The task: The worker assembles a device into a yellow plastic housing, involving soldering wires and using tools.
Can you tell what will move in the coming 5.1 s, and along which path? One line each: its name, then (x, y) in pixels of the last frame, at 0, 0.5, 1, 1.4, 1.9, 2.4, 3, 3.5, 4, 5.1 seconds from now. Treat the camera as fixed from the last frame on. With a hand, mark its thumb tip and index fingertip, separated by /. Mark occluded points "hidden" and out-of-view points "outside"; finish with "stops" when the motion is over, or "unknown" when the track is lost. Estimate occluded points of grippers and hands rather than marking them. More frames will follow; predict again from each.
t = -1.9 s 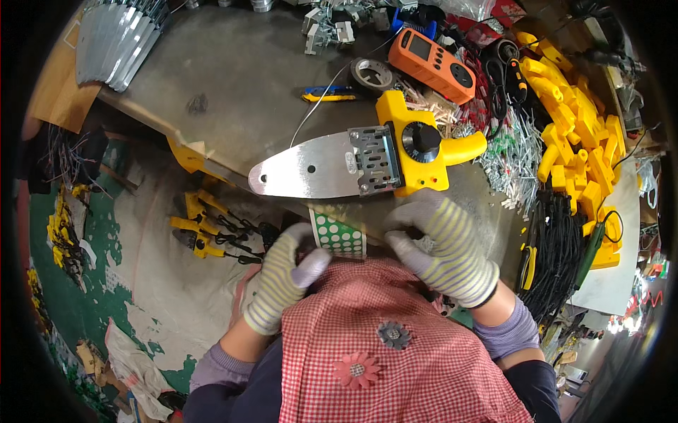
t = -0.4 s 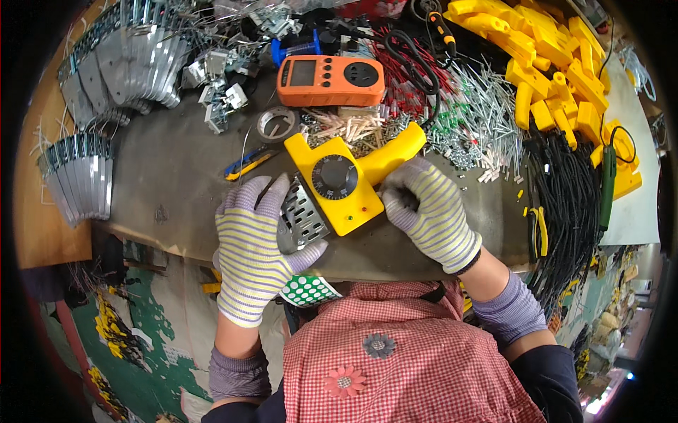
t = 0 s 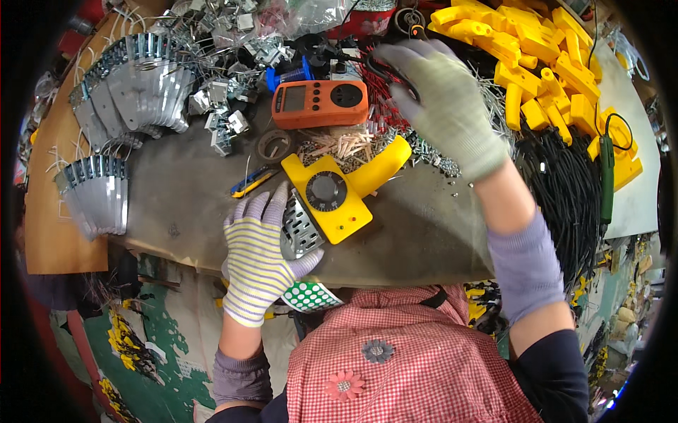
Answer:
assembled yellow pipe welder with dial and cord: (321, 201) (235, 327) (227, 331) (204, 329) (212, 320) (228, 299) hidden hidden hidden hidden
metal heating plate with white leads: hidden hidden hidden hidden hidden hidden (79, 201) (347, 249) (346, 245) (375, 260)
left hand: (314, 254)/(283, 187) (242, 377)/(187, 290) (139, 364)/(159, 351) (133, 338)/(142, 336) (198, 340)/(201, 343) (214, 310)/(206, 309) (77, 197)/(64, 201) (340, 284)/(339, 229) (409, 248)/(413, 234) (398, 283)/(403, 203)
right hand: (399, 83)/(386, 54) (309, 6)/outside (183, 347)/(139, 324) (310, 194)/(294, 167) (449, 144)/(429, 135) (442, 194)/(424, 183) (485, 116)/(483, 106) (452, 65)/(462, 63) (499, 96)/(505, 83) (413, 259)/(417, 216)

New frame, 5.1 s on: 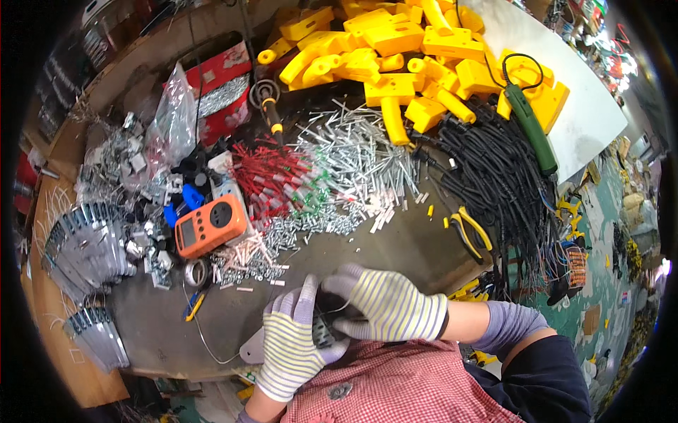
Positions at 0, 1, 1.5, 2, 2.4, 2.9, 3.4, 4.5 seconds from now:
metal heating plate with white leads: (302, 336) (293, 335) (291, 335) (288, 339) (286, 338) (292, 335) stops
yellow housing half with dial holes: hidden hidden hidden hidden hidden (289, 187) (289, 300) (274, 275)
yellow housing back half: hidden hidden hidden hidden hidden (298, 213) (261, 324) (327, 115)
left hand: (344, 341)/(310, 278) (346, 342)/(329, 289) (346, 341)/(329, 288) (353, 342)/(331, 290) (351, 339)/(328, 288) (324, 297)/(253, 226) (318, 336)/(276, 290) (274, 311)/(249, 280)
right hand: (342, 320)/(327, 283) (407, 22)/(399, 9) (446, 7)/outside (393, 10)/(384, 7) (390, 6)/(372, 2) (371, 195)/(357, 148) (350, 345)/(325, 285) (389, 165)/(386, 154)

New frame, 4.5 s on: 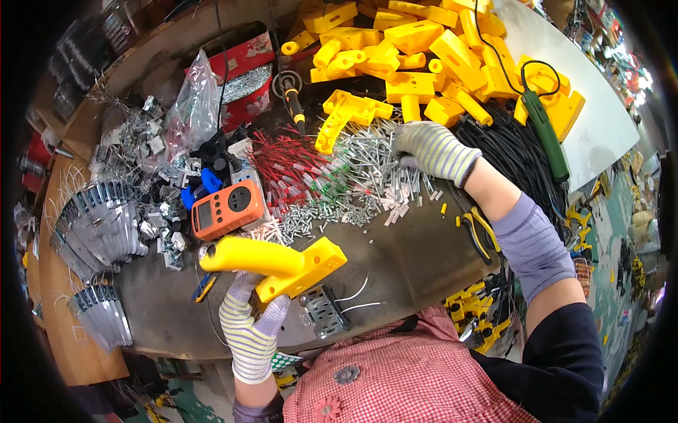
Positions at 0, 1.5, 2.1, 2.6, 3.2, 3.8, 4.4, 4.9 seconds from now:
yellow housing half with dial holes: (286, 264) (315, 248) (310, 247) (291, 249) (337, 331) (371, 291) (363, 292) (364, 290)
long steel screw: hidden (357, 244) (356, 239) (289, 269) hidden hidden hidden hidden
left hand: (284, 300)/(261, 268) (309, 285)/(271, 245) (315, 285)/(276, 257) (308, 284)/(270, 256) (309, 306)/(309, 231) (352, 338)/(320, 261) stops
right hand: (402, 164)/(400, 153) (342, 215)/(339, 210) (333, 228)/(335, 213) (295, 267)/(293, 225) (389, 313)/(352, 315) (410, 283)/(391, 267) (397, 289)/(384, 266) (398, 293)/(383, 263)

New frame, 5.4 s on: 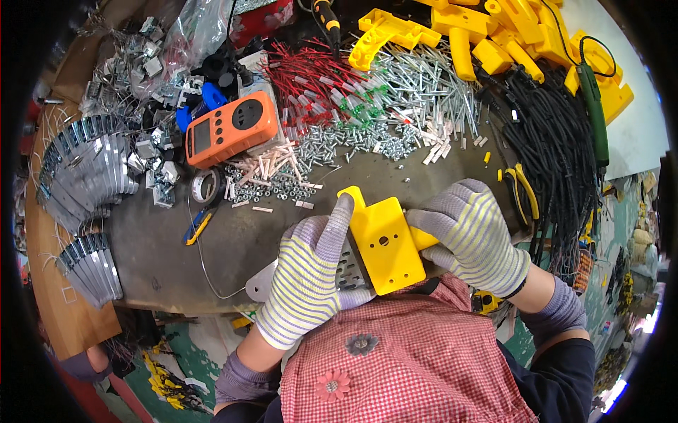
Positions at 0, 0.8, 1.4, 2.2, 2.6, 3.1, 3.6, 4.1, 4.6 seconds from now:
metal heating plate with white leads: (321, 272) (308, 269) (317, 268) (310, 271) stops
green electric screwdriver: (593, 114) (587, 113) (521, 171) (498, 184) (496, 185) (498, 187) (497, 186) (499, 185) (497, 180)
left hand: (371, 293)/(348, 196) (375, 298)/(355, 203) (387, 300)/(366, 200) (345, 258)/(321, 209) (253, 208)/(246, 201) (331, 253)/(323, 249) (335, 255)/(325, 245) (341, 263)/(329, 241) (362, 298)/(335, 238)
right hand: (427, 247)/(418, 221) (591, 145)/(601, 116) (581, 149)/(544, 116) (561, 156)/(525, 133) (558, 158)/(521, 134) (559, 157)/(522, 139) (556, 156)/(522, 145) (559, 159)/(522, 139) (556, 151)/(523, 139)

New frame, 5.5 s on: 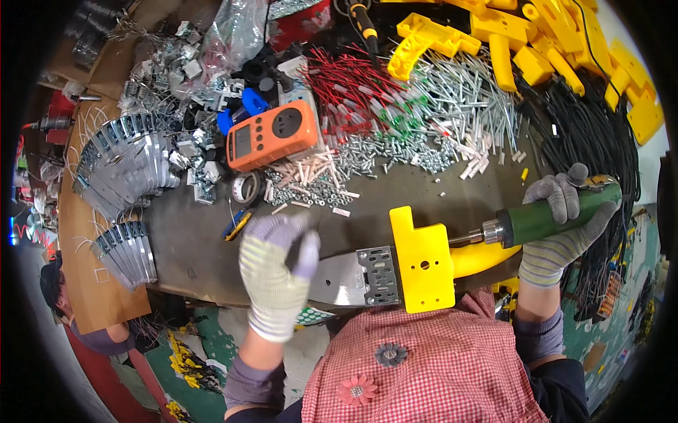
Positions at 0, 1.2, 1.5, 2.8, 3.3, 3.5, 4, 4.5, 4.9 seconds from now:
metal heating plate with white leads: (350, 279) (350, 279) (350, 279) (347, 269) (347, 264) (341, 269) (339, 266) (344, 294) (341, 268)
black plastic spacer: (398, 275) (398, 275) (398, 275) (393, 274) (397, 270) (395, 274) (392, 283) (389, 293) (386, 263)
yellow housing half with dial holes: (434, 264) (434, 264) (434, 264) (429, 264) (433, 257) (423, 261) (420, 256) (438, 288) (424, 253)
green electric screwdriver: (549, 217) (540, 270) (543, 268) (537, 269) (543, 264) (522, 256) (639, 222) (604, 92) (620, 118)
left hand: (319, 243)/(309, 223) (323, 248)/(331, 244) (373, 295)/(372, 295) (382, 306)/(381, 292) (384, 300)/(387, 291) (375, 300)/(379, 295) (371, 303)/(373, 288) (355, 303)/(364, 267) (364, 301)/(361, 268)
right hand: (615, 210)/(582, 163) (601, 267)/(581, 237) (601, 265)/(580, 238) (596, 259)/(571, 239) (598, 265)/(578, 246) (581, 251)/(549, 225) unknown

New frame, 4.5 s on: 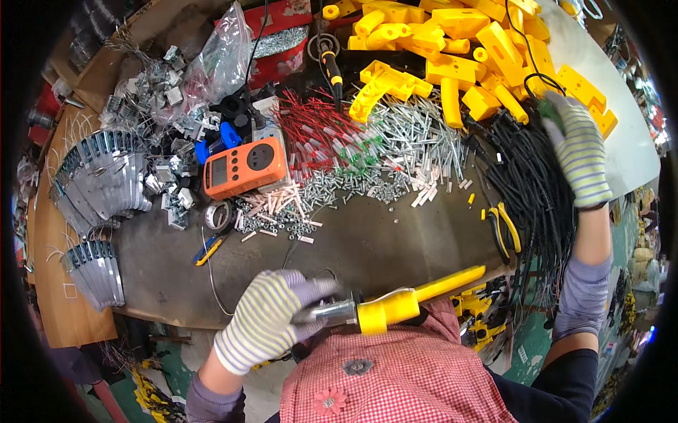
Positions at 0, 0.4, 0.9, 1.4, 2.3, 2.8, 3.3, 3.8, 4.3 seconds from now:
metal heating plate with white leads: (312, 314) (308, 291) stops
black plastic spacer: (355, 310) (351, 284) stops
yellow housing half with dial holes: (400, 305) (385, 275) stops
green electric screwdriver: (555, 118) (571, 139) stops
red indicator light with wires: hidden hidden hidden hidden hidden hidden (316, 248) (334, 254) (338, 260)
indicator light with red leads: hidden hidden hidden hidden hidden hidden (386, 233) (395, 276) (388, 264)
left hand: (323, 323)/(330, 289) (331, 322)/(327, 291) (319, 235)/(313, 219) (300, 132)/(311, 108) (295, 245)/(300, 232) (264, 343)/(280, 298) (308, 259)/(304, 253) (324, 267)/(317, 257) (330, 276)/(321, 263)
right hand: (550, 121)/(550, 92) (387, 155)/(386, 143) (349, 131)/(354, 128) (378, 144)/(379, 146) (368, 209)/(375, 205) (397, 219)/(400, 200) (372, 256)/(376, 243) (385, 263)/(383, 253) (377, 260)/(376, 249)

